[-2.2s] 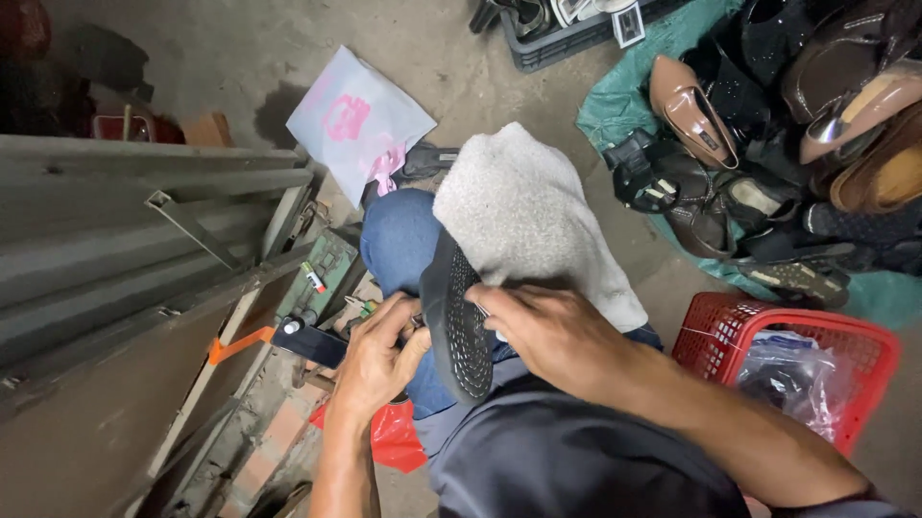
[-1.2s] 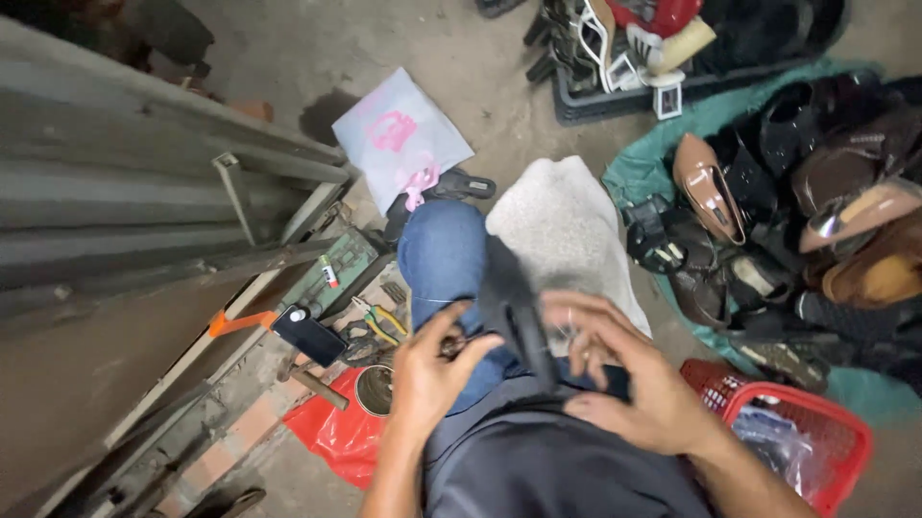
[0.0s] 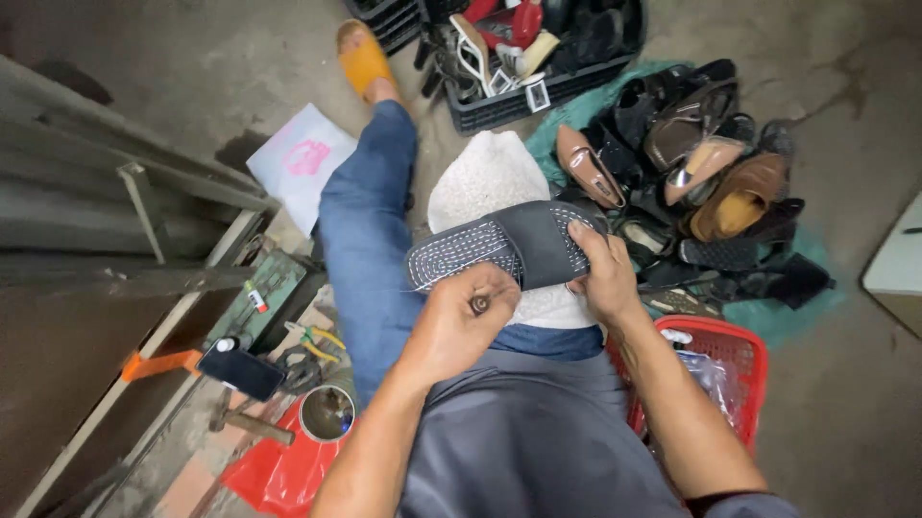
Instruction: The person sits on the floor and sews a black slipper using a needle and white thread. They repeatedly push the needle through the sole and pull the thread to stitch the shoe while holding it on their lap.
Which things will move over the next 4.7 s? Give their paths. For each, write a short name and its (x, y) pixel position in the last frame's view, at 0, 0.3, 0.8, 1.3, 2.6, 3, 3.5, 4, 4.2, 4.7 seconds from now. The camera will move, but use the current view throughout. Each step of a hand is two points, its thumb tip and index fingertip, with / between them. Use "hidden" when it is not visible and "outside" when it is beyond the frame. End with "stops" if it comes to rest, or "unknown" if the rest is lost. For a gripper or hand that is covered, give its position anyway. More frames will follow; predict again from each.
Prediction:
black slipper with white stitching: (507, 248) (539, 255) (547, 266) (493, 255) (453, 244) (434, 260) (428, 269) (463, 240) (495, 233) (491, 238)
sewing awl needle: (480, 302) (525, 319) (479, 310) (454, 275) (163, 472) (387, 283) (377, 296) (414, 271) (433, 239) (457, 237)
white thread: hidden hidden (481, 271) (448, 252) (336, 366) (398, 265) (379, 272) (359, 281) (447, 223) (381, 259)
left hand: (513, 298)/(516, 295) (530, 305)/(522, 311) (492, 287)/(502, 281) (438, 261)/(442, 255) (181, 455)/(178, 473) (403, 282)/(391, 245) (397, 286)/(404, 283) (425, 265)/(434, 252) (425, 258)/(430, 240) (462, 247)/(477, 236)
right hand: (575, 217)/(573, 268) (608, 228)/(602, 273) (630, 242)/(610, 281) (544, 221)/(538, 255) (473, 242)/(482, 246) (444, 271)/(473, 269) (554, 256)/(532, 245) (490, 251)/(508, 253) (547, 227)/(544, 236) (540, 221)/(533, 213)

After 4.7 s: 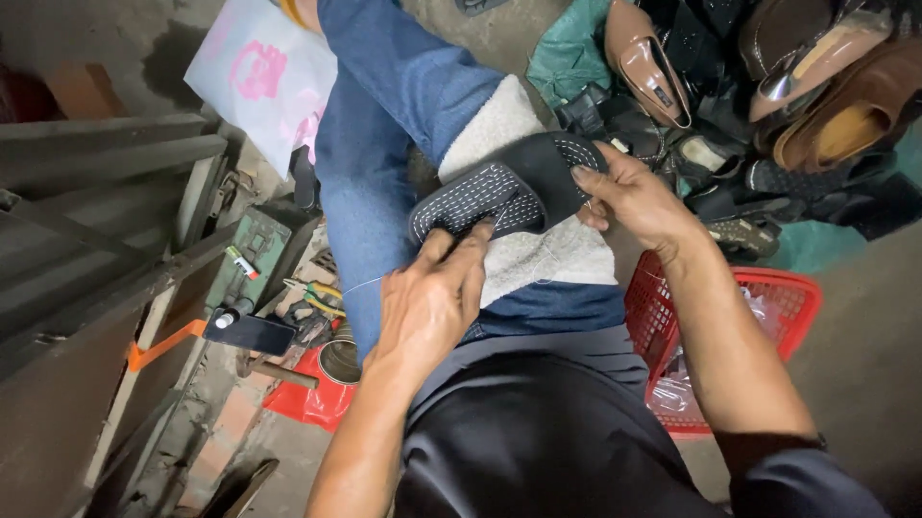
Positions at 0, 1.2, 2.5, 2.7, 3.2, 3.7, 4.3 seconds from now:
black slipper with white stitching: (507, 190) (491, 202) (423, 273) (410, 281) (427, 279) (431, 277) (399, 286)
sewing awl needle: (468, 237) (438, 257) (383, 286) (369, 285) (373, 293) (381, 289) (329, 288)
white thread: (367, 283) (367, 283) (367, 283) (367, 283) (499, 294) (466, 271) (440, 272)
left hand: (476, 254)/(495, 231) (447, 254)/(460, 236) (382, 285)/(398, 270) (367, 296)/(373, 246) (393, 296)/(385, 244) (400, 297)/(375, 232) (349, 289)/(346, 289)
right hand: (576, 172)/(566, 158) (544, 210)/(549, 195) (473, 337)/(475, 286) (526, 221)/(548, 183) (521, 289)/(505, 300) (486, 273)/(448, 246) (466, 269)/(434, 240)

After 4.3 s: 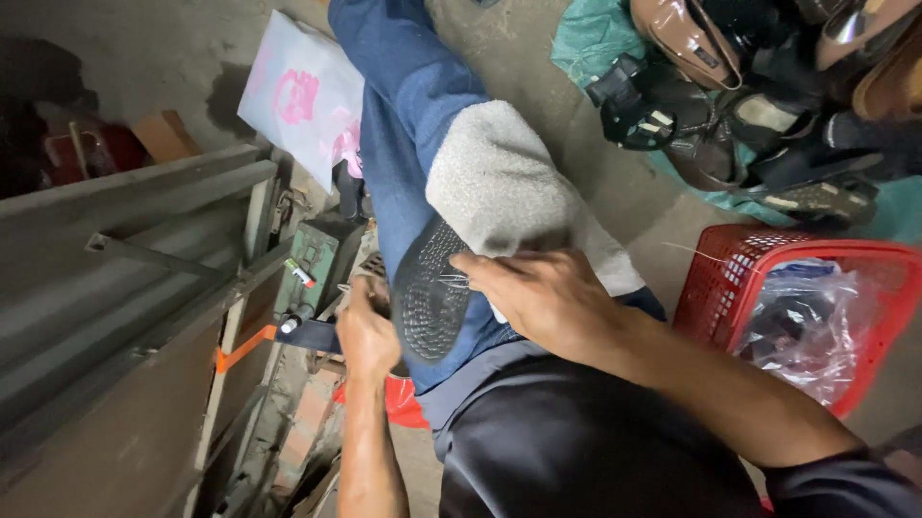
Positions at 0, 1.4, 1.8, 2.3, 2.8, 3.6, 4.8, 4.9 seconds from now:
black slipper with white stitching: (431, 291) (514, 191) (511, 194) (517, 199) (494, 221) (467, 255) (425, 259) (431, 256)
sewing awl needle: (367, 295) (451, 271) (500, 216) (437, 242) (255, 379) (398, 298) (395, 332) (417, 318)
white thread: (454, 281) (371, 295) (392, 281) (369, 291) (370, 299) (435, 268) (387, 275) (387, 275)
left hand: (386, 295)/(384, 295) (458, 264)/(461, 263) (487, 228)/(486, 214) (468, 242)/(461, 238) (245, 372)/(233, 370) (416, 286)/(428, 273) (409, 351)/(413, 315) (422, 332)/(433, 303)
right hand: (481, 276)/(446, 249) (564, 157)/(580, 188) (557, 167)/(579, 211) (559, 175)/(578, 221) (537, 219)/(552, 227) (474, 311)/(503, 266) (459, 294)/(496, 320) (470, 291)/(495, 323)

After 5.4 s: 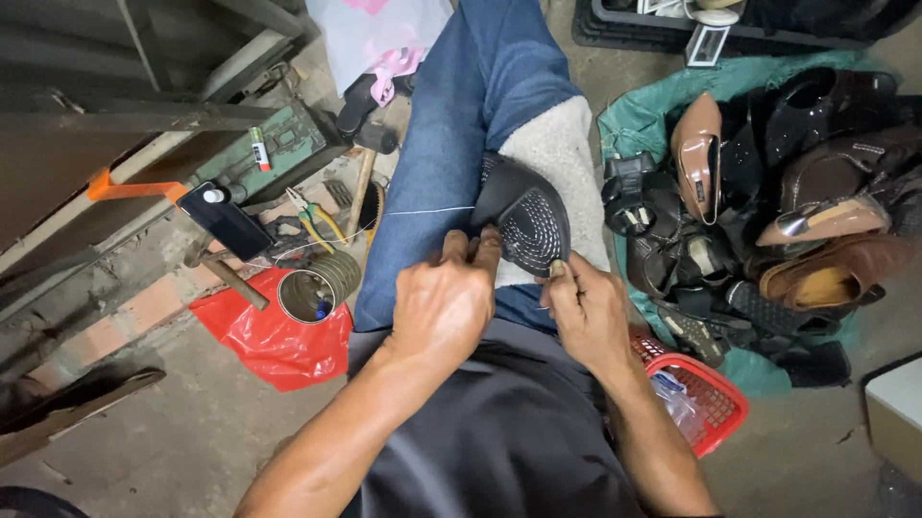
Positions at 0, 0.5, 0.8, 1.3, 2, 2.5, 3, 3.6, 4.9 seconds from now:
black slipper with white stitching: (521, 216) (528, 218) (529, 221) (531, 223) (496, 232) (484, 233) (488, 238) (491, 234) (550, 228)
sewing awl needle: (474, 248) (479, 246) (483, 246) (488, 246) (456, 245) (445, 244) (455, 241) (390, 271) (490, 262)
white thread: (429, 211) (429, 211) (429, 211) (429, 211) (429, 211) (496, 225) (504, 239) (503, 240) (447, 211)
left hand: (478, 265)/(493, 235) (484, 265)/(498, 236) (492, 258)/(499, 237) (500, 263)/(495, 264) (466, 240)/(479, 241) (458, 233)/(460, 254) (472, 235)/(462, 252) (401, 288)/(366, 302) (519, 252)/(528, 247)
right hand: (559, 266)/(546, 304) (564, 266)/(551, 307) (564, 269)/(555, 304) (545, 255)/(558, 278) (530, 290)/(546, 276) (515, 270)/(511, 269) (520, 254)/(514, 229) (529, 250)/(515, 237) (555, 283)/(549, 273)

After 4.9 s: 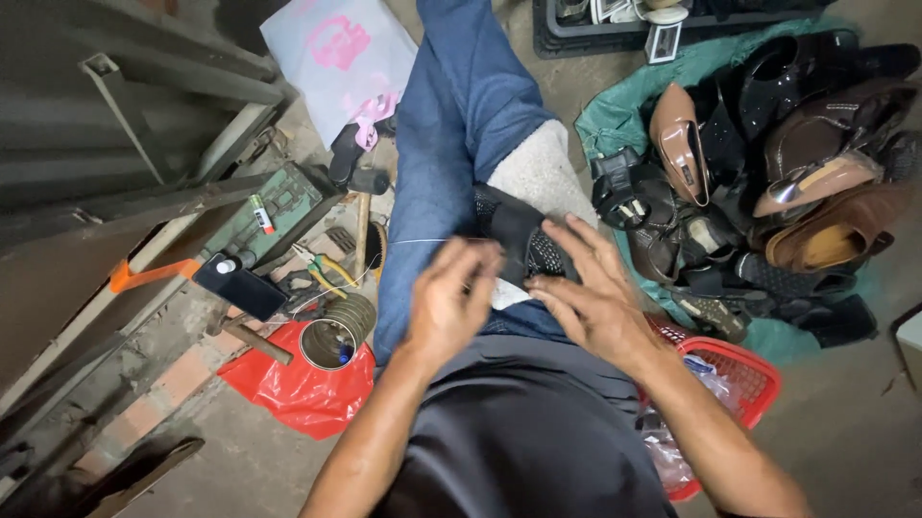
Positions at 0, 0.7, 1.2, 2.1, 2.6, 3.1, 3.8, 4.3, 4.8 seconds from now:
black slipper with white stitching: (521, 237) (515, 238) (513, 238) (478, 249) (478, 250) (491, 243) (496, 242) (510, 249) (507, 248)
sewing awl needle: (470, 281) (454, 257) (459, 253) (407, 296) (176, 370) (318, 290) (485, 307) (495, 306) (493, 312)
white thread: (421, 240) (415, 255) (417, 256) (477, 269) (352, 296) (433, 251) (429, 267) (437, 272) (436, 269)
left hand: (496, 266)/(503, 260) (468, 270)/(486, 259) (490, 286)/(502, 258) (444, 285)/(441, 250) (149, 348)/(176, 344) (339, 266)/(282, 248) (497, 302)/(517, 272) (505, 305)/(529, 272) (495, 310)/(519, 281)
right hand: (536, 289)/(529, 280) (549, 292)/(554, 287) (545, 286)/(545, 284) (514, 306)/(476, 297) (532, 262)/(518, 222) (540, 246)/(524, 257) (617, 249)/(611, 257) (626, 297)/(613, 260) (535, 307)/(572, 320)

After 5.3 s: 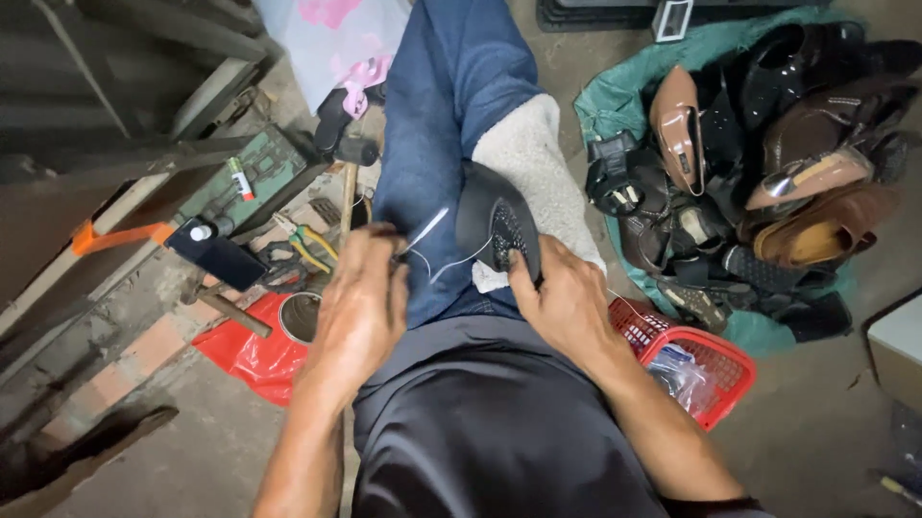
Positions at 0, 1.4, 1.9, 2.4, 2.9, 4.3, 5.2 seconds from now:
black slipper with white stitching: (497, 222) (501, 215) (492, 229) (475, 235) (445, 244) (437, 246) (470, 233)
sewing awl needle: (415, 240) (452, 250) (447, 258) (431, 268) (404, 269) (355, 307) (433, 276)
white thread: (449, 266) (395, 238) (395, 238) (434, 243) (471, 247) (455, 251) (450, 249)
left hand: (404, 263)/(413, 243) (459, 271)/(471, 249) (445, 264)/(469, 253) (445, 264)/(470, 259) (419, 256)/(419, 274) (378, 313)/(341, 335) (431, 256)/(444, 248)
right hand: (513, 250)/(526, 270) (525, 245)/(539, 288) (503, 259)/(520, 259) (477, 289)/(497, 258) (473, 258)/(476, 244) (477, 256)/(469, 234) (487, 288)/(481, 215)

